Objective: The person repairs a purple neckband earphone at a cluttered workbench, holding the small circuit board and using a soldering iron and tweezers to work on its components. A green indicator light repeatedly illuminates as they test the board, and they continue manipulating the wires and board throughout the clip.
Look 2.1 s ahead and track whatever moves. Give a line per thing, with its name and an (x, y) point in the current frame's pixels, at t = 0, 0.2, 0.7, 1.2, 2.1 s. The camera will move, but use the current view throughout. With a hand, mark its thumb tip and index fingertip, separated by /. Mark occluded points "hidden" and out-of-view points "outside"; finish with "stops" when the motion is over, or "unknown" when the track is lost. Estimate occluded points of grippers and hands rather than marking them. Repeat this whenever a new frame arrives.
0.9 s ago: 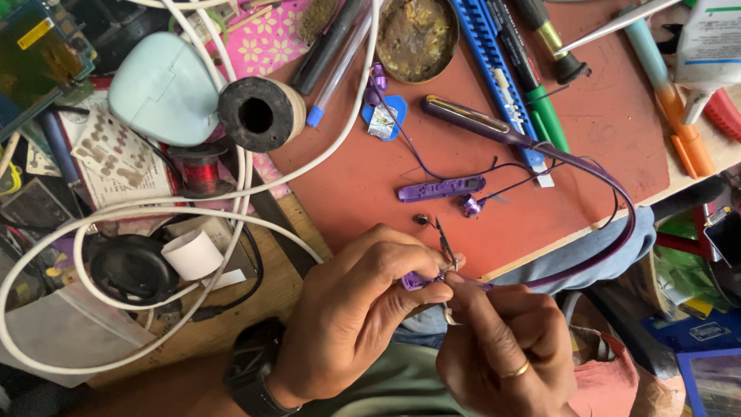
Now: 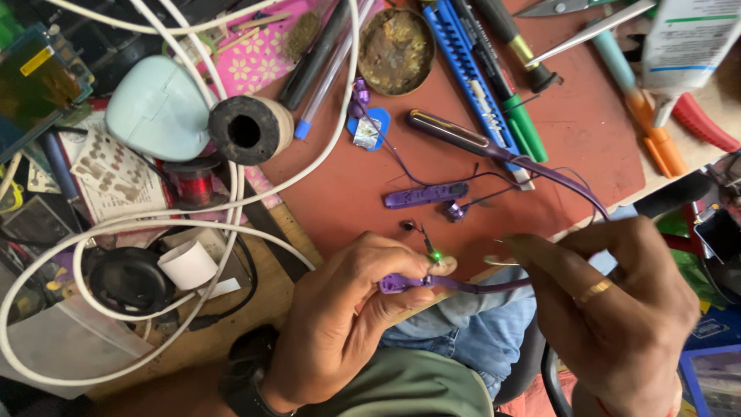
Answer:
purple neckband earphone: (509, 285) (515, 283) (515, 281) (567, 249) (581, 224)
open safety pin: (501, 259) (491, 268) (520, 241) (473, 222) (473, 222)
metal tweezers: (596, 30) (596, 30) (596, 30) (559, 49) (649, 336)
left hand: (424, 294)/(416, 265) (402, 276)/(398, 244) (394, 248)/(396, 219) (398, 241)/(401, 213) (402, 245)/(403, 220)
right hand: (529, 260)/(529, 232) (531, 262)/(518, 233) (516, 246)/(511, 206) (588, 52)/(576, 35) (581, 326)/(564, 290)

